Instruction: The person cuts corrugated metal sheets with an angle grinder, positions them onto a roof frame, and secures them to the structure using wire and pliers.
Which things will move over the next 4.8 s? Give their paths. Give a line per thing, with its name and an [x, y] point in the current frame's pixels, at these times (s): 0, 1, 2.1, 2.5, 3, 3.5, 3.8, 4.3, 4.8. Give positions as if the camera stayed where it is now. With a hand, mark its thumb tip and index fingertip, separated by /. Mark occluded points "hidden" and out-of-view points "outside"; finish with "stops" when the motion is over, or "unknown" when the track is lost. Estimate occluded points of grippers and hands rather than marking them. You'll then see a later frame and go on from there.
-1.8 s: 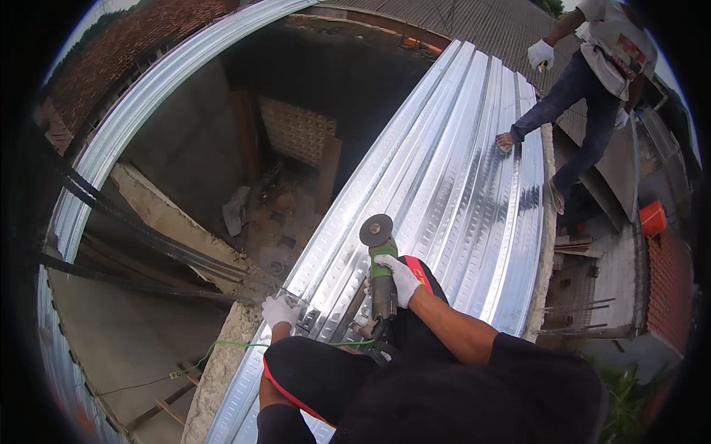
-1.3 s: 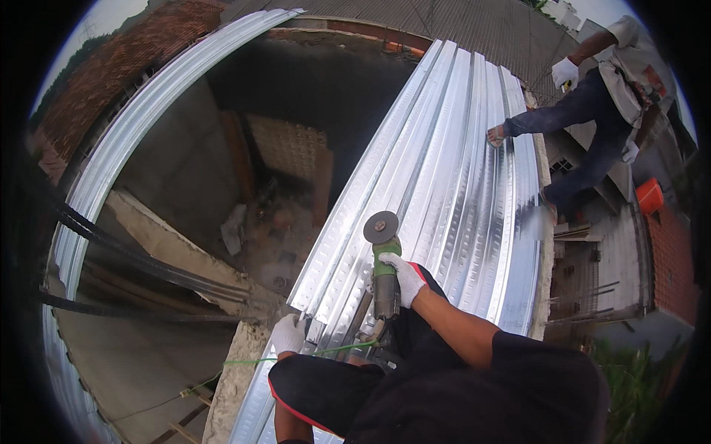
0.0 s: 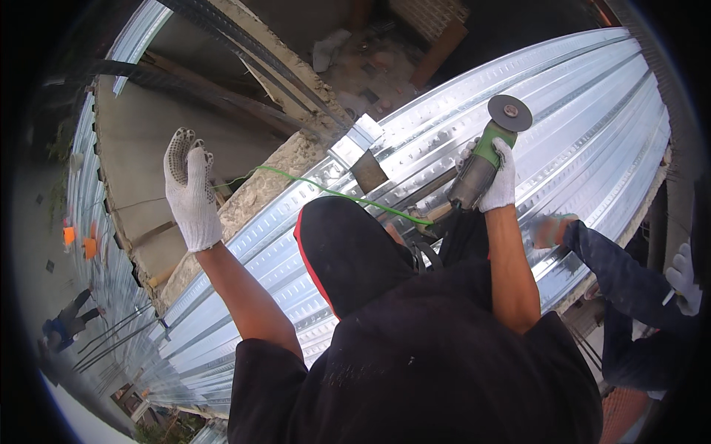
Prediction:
green corded angle grinder: [488, 153] [518, 95] [667, 340] hidden hidden hidden hidden hidden hidden
left hand: [187, 148]/[183, 132] [99, 43]/[121, 60] [163, 41]/[186, 49] [229, 122]/[209, 143] unknown
right hand: [496, 141]/[479, 141] [529, 80]/[509, 81] [683, 322]/[669, 313] unknown

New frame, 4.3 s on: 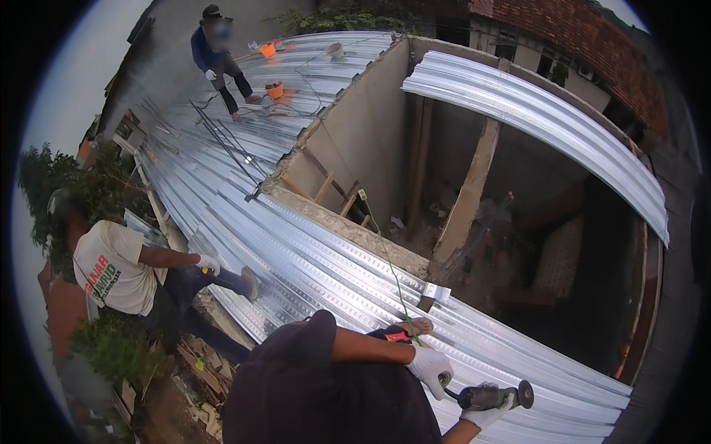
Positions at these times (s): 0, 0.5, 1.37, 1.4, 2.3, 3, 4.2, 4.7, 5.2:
green corded angle grinder: [492, 397] outside [479, 420] [481, 420] [498, 390] [453, 411] outside [397, 426] [453, 426]
left hand: [441, 392]/[436, 384] [410, 331]/[391, 323] [456, 411]/[446, 409] [455, 413]/[446, 411] [474, 384]/[470, 383] [431, 412]/[426, 410] outside/[356, 441] [376, 433]/[373, 426] [426, 436]/[426, 429]
right hand: [513, 394]/[496, 390] outside/[530, 443] [490, 421]/[489, 412] [491, 419]/[489, 409] outside/[317, 438] outside outside outside outside

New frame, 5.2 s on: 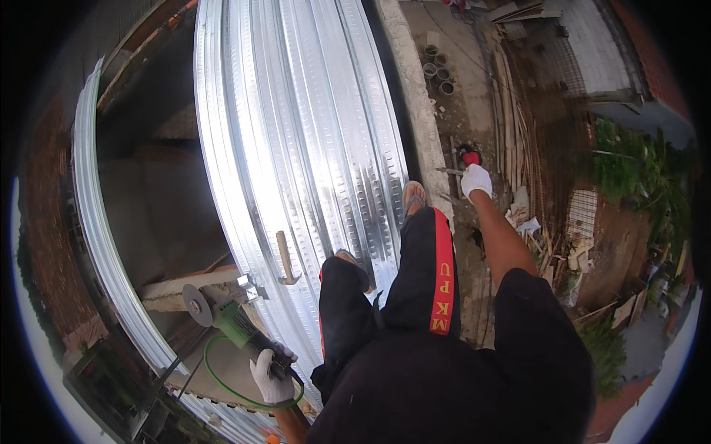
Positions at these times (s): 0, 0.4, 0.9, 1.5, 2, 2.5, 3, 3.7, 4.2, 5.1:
green corded angle grinder: [234, 326] [213, 253] [194, 119] [270, 22] outside [251, 18] [275, 3] outside outside outside
left hand: [268, 351]/[269, 344] [247, 277]/[254, 272] [220, 146]/[235, 154] [293, 32]/[300, 44] [277, 0]/[287, 5] [275, 20]/[284, 26] [303, 6]/[310, 13] outside outside outside
right hand: [467, 172]/[468, 172] [460, 182]/[459, 184] [453, 188]/[452, 192] [457, 188]/[453, 196] [523, 100]/[519, 103] [575, 86]/[575, 91] [591, 43]/[588, 46] outside outside outside

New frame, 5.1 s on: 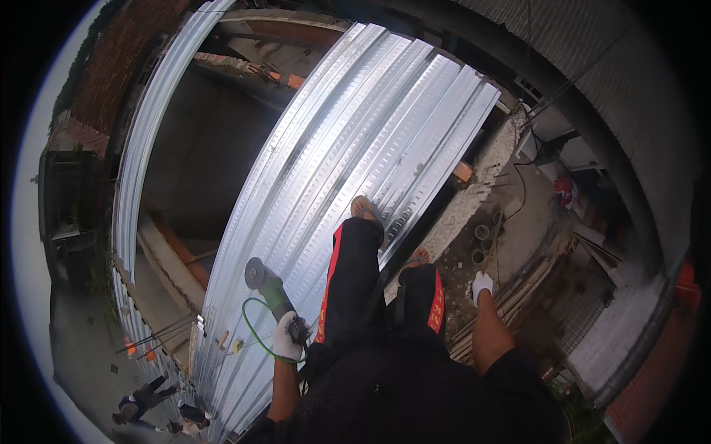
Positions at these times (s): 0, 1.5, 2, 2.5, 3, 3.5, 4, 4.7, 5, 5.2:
green corded angle grinder: [274, 296] [271, 167] [279, 135] [273, 118] [266, 109] [251, 98] [246, 82] [255, 40] [261, 34] [271, 31]
left hand: [291, 314]/[295, 316] [283, 178]/[287, 184] [290, 142]/[290, 150] [282, 122]/[283, 133] [276, 113]/[278, 124] [262, 104]/[264, 113] [248, 89]/[250, 97] [254, 45]/[253, 52] [263, 36]/[264, 43] [277, 31]/[277, 39]
right hand: [480, 270]/[476, 272] [509, 10]/[525, 11] outside outside outside outside outside outside outside outside

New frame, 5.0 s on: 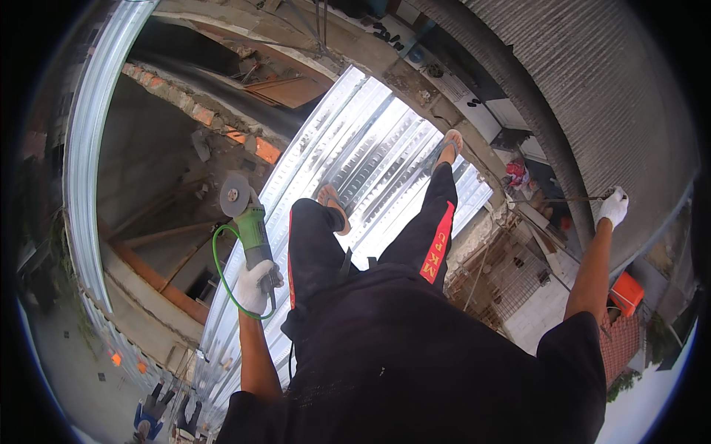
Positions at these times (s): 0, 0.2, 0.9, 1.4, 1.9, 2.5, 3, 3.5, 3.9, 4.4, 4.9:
green corded angle grinder: [252, 231] [265, 221] [446, 113] [445, 83] [423, 89] [411, 101] [385, 105] [394, 89] [398, 91] [401, 83] [433, 91]
left hand: [268, 263]/[268, 259] [286, 253]/[284, 249] [449, 153]/[419, 134] [322, 157]/[306, 142] [415, 127]/[410, 110] [395, 125]/[400, 113] [365, 137]/[367, 120] [284, 144]/[268, 150] [280, 147]/[267, 151] [279, 147]/[266, 150] [347, 165]/[345, 154]
right hand: [620, 188]/[618, 188] [626, 194]/[622, 192] [454, 116]/[425, 114] [441, 73]/[440, 78] [430, 82]/[417, 90] [424, 89]/[413, 96] [392, 93]/[388, 99] [394, 100]/[400, 93] [396, 101]/[403, 94] [395, 90]/[402, 87] [428, 92]/[430, 96]

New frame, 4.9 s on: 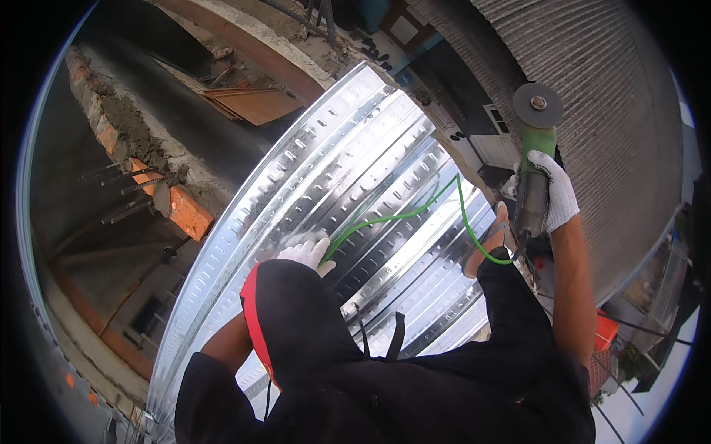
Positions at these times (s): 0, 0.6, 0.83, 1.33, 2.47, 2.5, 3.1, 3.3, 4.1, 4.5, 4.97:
green corded angle grinder: [537, 153] [537, 148] [518, 149] [462, 139] [446, 124] [446, 123] [451, 121] [451, 121] [449, 119] [446, 115] [444, 114]
left hand: [334, 264]/[329, 242] [339, 273]/[342, 260] [287, 297]/[286, 285] [213, 208]/[194, 219] stops
right hand: [532, 154]/[524, 159] [534, 152]/[525, 155] [508, 170]/[511, 154] [460, 161]/[468, 144] [449, 146]/[458, 128] [449, 145]/[459, 128] [453, 143]/[460, 126] [453, 144]/[460, 126] [450, 142]/[455, 119] [444, 138]/[451, 118] [443, 136]/[448, 118]

